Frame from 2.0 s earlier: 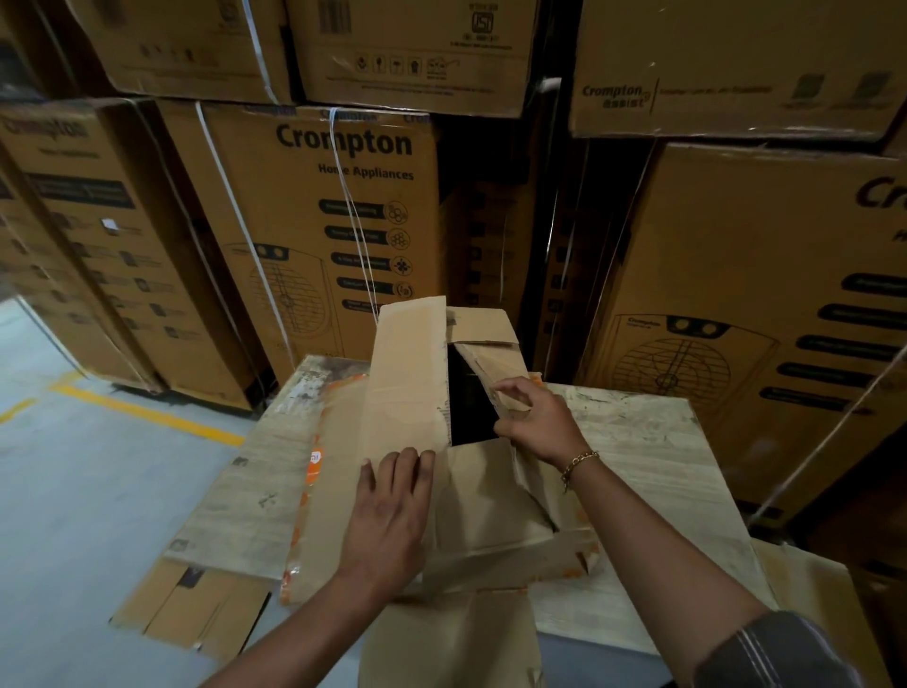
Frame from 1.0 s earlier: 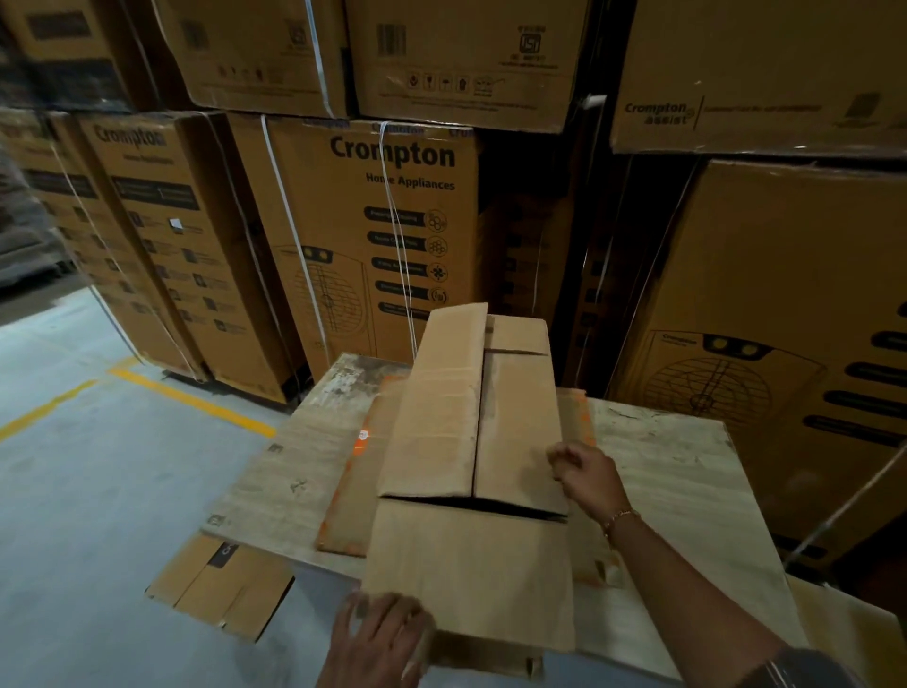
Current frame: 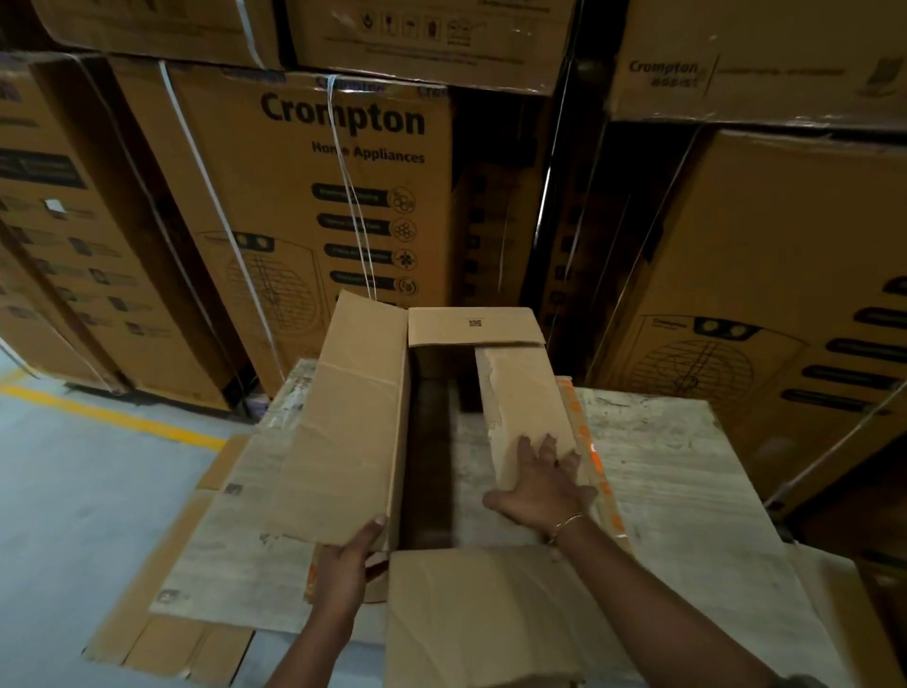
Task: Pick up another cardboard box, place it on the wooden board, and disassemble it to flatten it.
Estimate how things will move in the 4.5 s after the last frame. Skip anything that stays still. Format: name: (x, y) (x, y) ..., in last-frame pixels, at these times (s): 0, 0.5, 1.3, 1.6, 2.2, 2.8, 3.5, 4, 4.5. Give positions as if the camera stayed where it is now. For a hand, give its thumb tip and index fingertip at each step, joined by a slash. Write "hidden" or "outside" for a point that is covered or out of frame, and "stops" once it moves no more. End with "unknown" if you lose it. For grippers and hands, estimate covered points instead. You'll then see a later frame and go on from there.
tan cardboard box with orange tape: (439, 468) (471, 445) (470, 440) (500, 453) (486, 507) (509, 535) (524, 532) (515, 552) (514, 552)
left hand: (384, 520)/(376, 523) (396, 463)/(398, 509) (580, 558)/(545, 508) (467, 595)/(478, 491) outside/(417, 605) (358, 649)/(367, 637) (340, 681)/(391, 638) outside/(369, 658) (362, 615)/(339, 650)
right hand: (482, 499)/(525, 436) (640, 475)/(620, 442) (675, 457)/(637, 463) (688, 532)/(680, 517) outside/(583, 592) (664, 667)/(633, 632) outside/(627, 632) outside/(686, 665) (687, 648)/(695, 679)

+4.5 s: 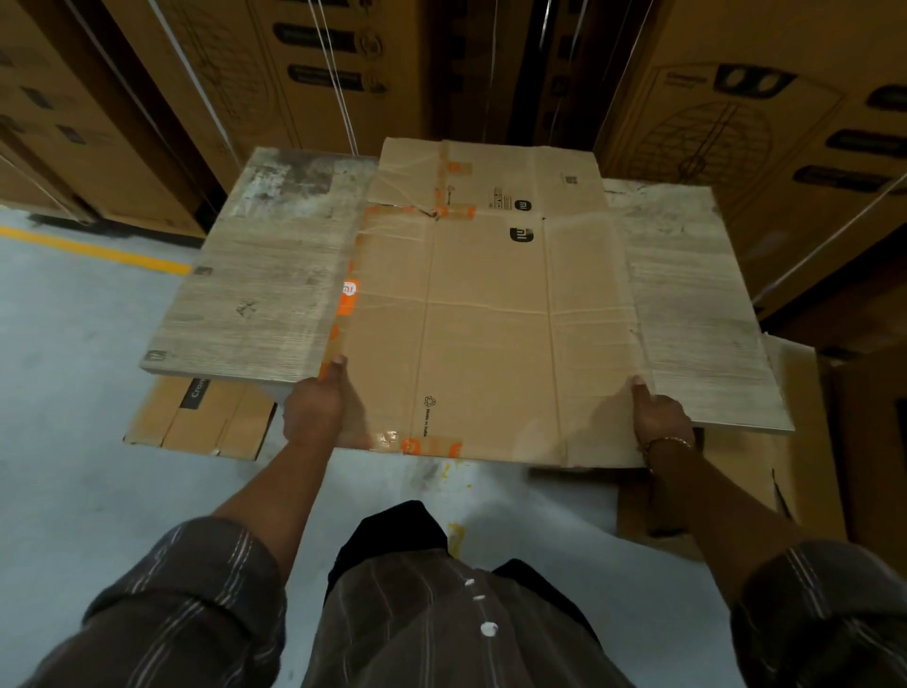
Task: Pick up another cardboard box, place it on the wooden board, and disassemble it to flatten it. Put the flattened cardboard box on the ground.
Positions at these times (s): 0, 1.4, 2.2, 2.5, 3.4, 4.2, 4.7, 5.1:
tan cardboard box with orange tape: (485, 309) outside (1, 281) (73, 302) (87, 323) stops
left hand: (335, 354)/(321, 389) outside outside outside (59, 358)/(62, 358) outside (65, 262)/(125, 247) (283, 362)/(336, 348)
right hand: (640, 375)/(643, 406) (73, 298)/(101, 341) (107, 326)/(108, 354) (157, 346)/(172, 363) (174, 384)/(205, 385) outside/(66, 307) (122, 419)/(188, 419) (336, 522)/(384, 519)

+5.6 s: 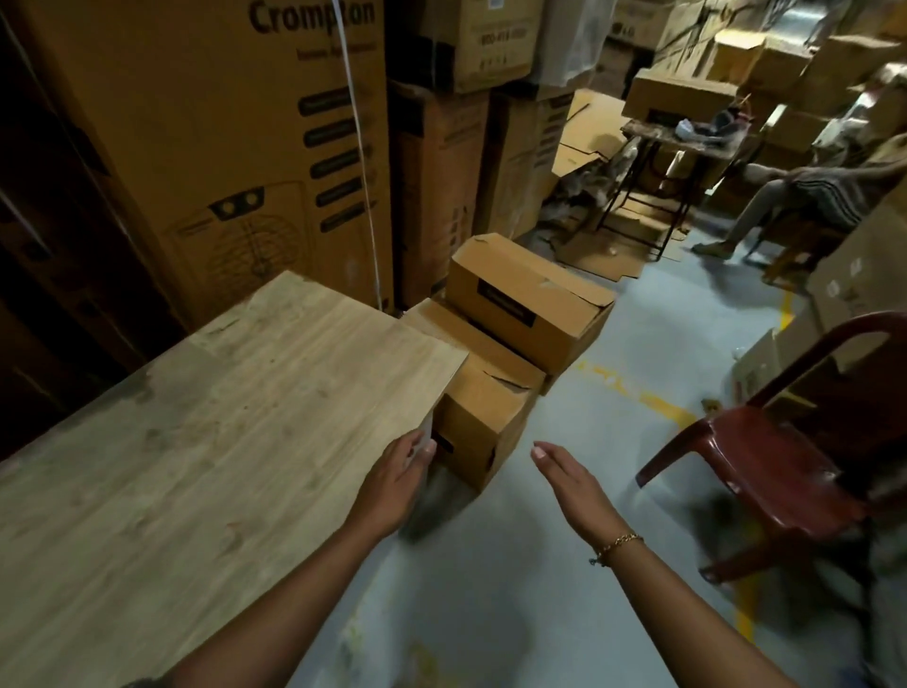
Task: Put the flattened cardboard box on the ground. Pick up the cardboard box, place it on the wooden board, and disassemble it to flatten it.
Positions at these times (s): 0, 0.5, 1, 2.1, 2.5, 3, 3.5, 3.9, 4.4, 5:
plain brown cardboard box with torn flaps: (479, 386) (479, 386) (479, 386) (490, 314) (466, 251) (327, 333) (245, 408) (244, 405) (255, 404) (245, 424)
left hand: (429, 440)/(423, 427) (511, 341)/(503, 349) (497, 362)/(491, 376) (523, 308)/(504, 325) (518, 262)/(509, 260) (410, 359)/(377, 379) (371, 431)/(247, 485) (355, 446)/(272, 496) (335, 445)/(317, 491) (293, 492)/(248, 513)
right hand: (536, 447)/(531, 444) (585, 338)/(577, 348) (539, 329)/(539, 343) (557, 277)/(550, 284) (558, 211)/(543, 211) (444, 269)/(421, 262) (358, 335)/(338, 325) (343, 389)/(300, 368) (355, 376)/(296, 379) (341, 253)/(300, 220)

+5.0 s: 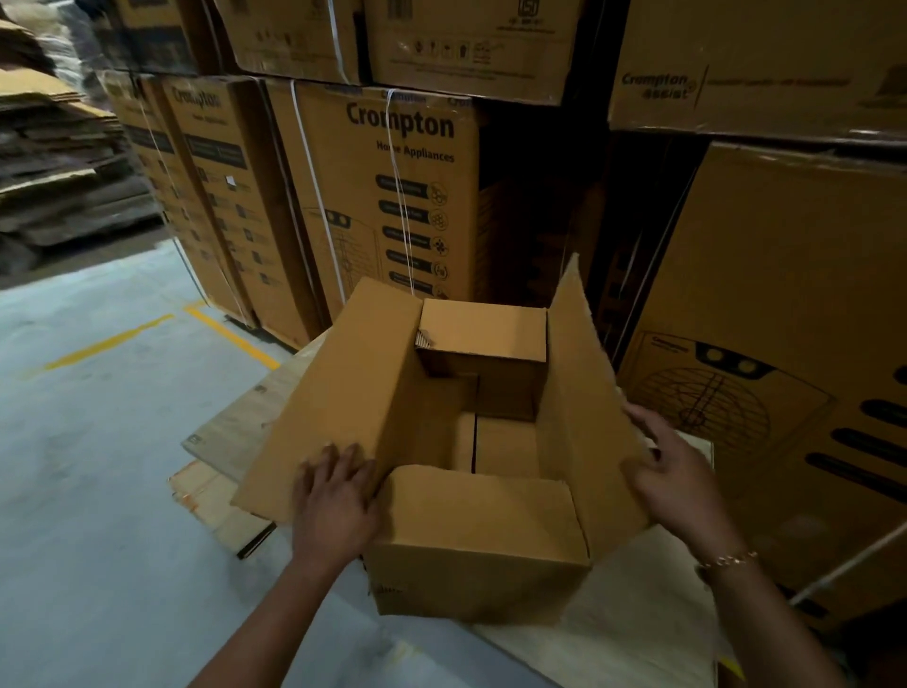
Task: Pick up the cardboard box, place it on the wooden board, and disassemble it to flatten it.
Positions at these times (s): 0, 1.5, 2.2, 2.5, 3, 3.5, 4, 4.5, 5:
plain brown cardboard box with torn flaps: (461, 454) (469, 453) (482, 435) (478, 412) (479, 415) (480, 405) (468, 437) (516, 434) (451, 387)
left hand: (370, 499)/(369, 475) (414, 567)/(379, 453) (410, 380)/(395, 347) (416, 388)/(401, 348) (416, 387)/(403, 346) (425, 379)/(408, 344) (397, 512)/(366, 465) (417, 498)/(431, 486) (368, 415)/(386, 436)
right hand: (621, 455)/(621, 396) (514, 577)/(564, 475) (471, 373)/(484, 380) (483, 315)/(505, 295) (519, 320)/(523, 308) (539, 379)/(557, 331) (548, 549)/(568, 503) (597, 512)/(599, 468) (380, 401)/(420, 404)

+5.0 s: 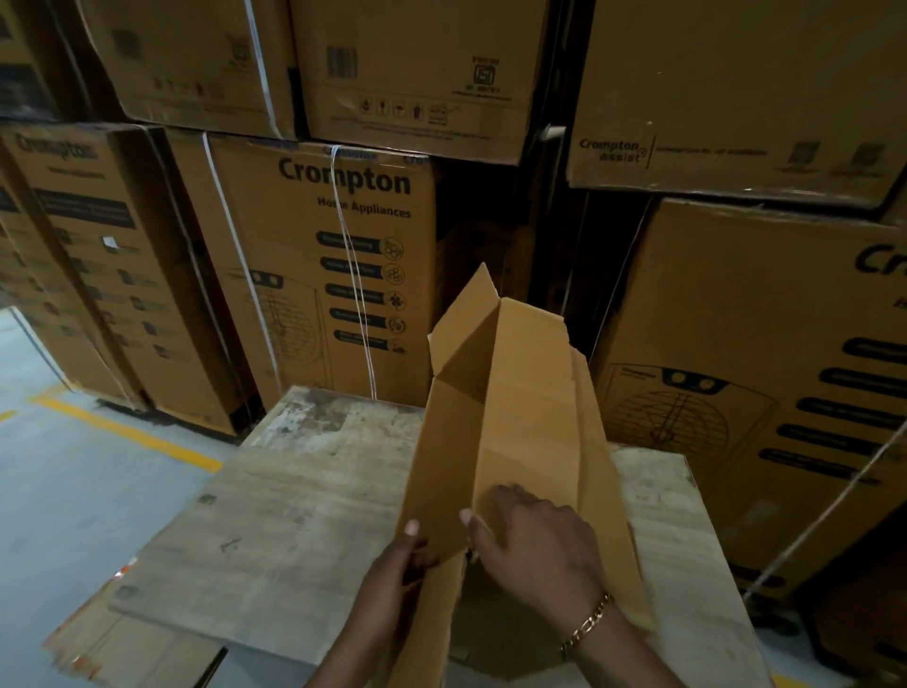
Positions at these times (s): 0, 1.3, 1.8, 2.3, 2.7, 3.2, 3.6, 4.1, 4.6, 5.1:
plain brown cardboard box with torn flaps: (503, 468) (453, 490) (453, 490) (483, 500) (494, 526) (478, 538) (483, 496) (434, 464) (405, 406) (483, 477)
left hand: (418, 522)/(439, 541) (321, 542)/(357, 561) (411, 540)/(400, 489) (451, 594)/(466, 492) (452, 601)/(448, 527) (455, 631)/(420, 665) (401, 517)/(400, 520) (387, 420)/(389, 447) (451, 495)/(475, 445) (436, 624)/(464, 515)
right hand: (467, 513)/(492, 501) (382, 572)/(423, 498) (477, 538)/(536, 484) (553, 504)/(559, 483) (579, 494)/(572, 493) (510, 499)/(518, 483) (604, 473)/(590, 455) (467, 507)/(522, 484) (464, 481)/(466, 506) (632, 575)/(629, 547)

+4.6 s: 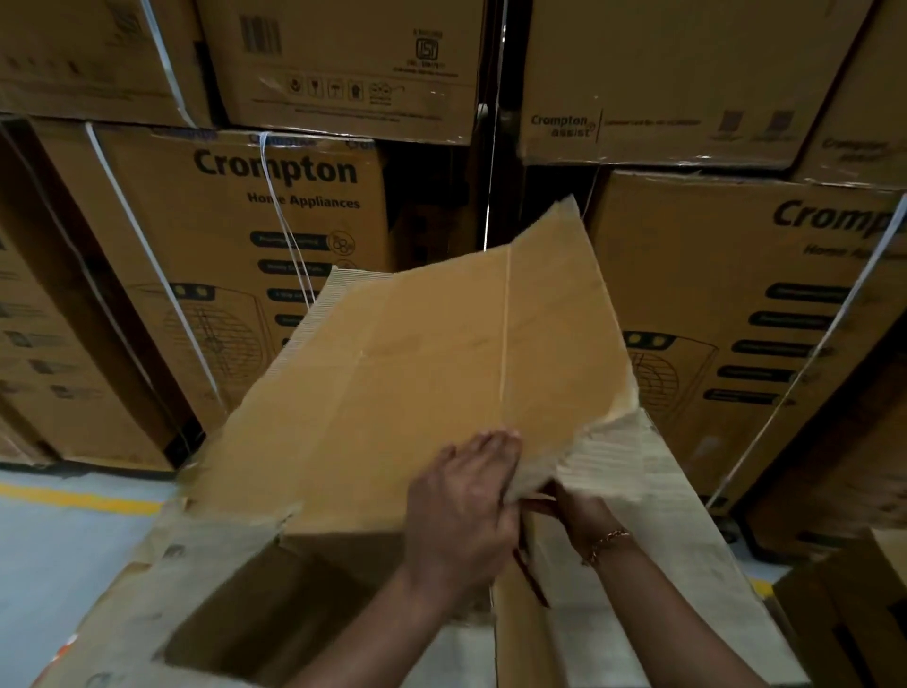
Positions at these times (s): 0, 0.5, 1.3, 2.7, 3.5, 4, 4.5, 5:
plain brown cardboard box with torn flaps: (425, 411) (509, 468) (498, 538) (495, 579) (484, 570) (486, 568) (386, 620) outside
left hand: (505, 495)/(513, 439) (498, 625)/(498, 510) (385, 685)/(385, 664) outside outside (352, 686)/outside outside outside
right hand: (502, 476)/(496, 500) (664, 530)/(653, 505) (583, 669)/(594, 546) outside/(581, 683) outside outside/(653, 682) outside/(557, 669) outside

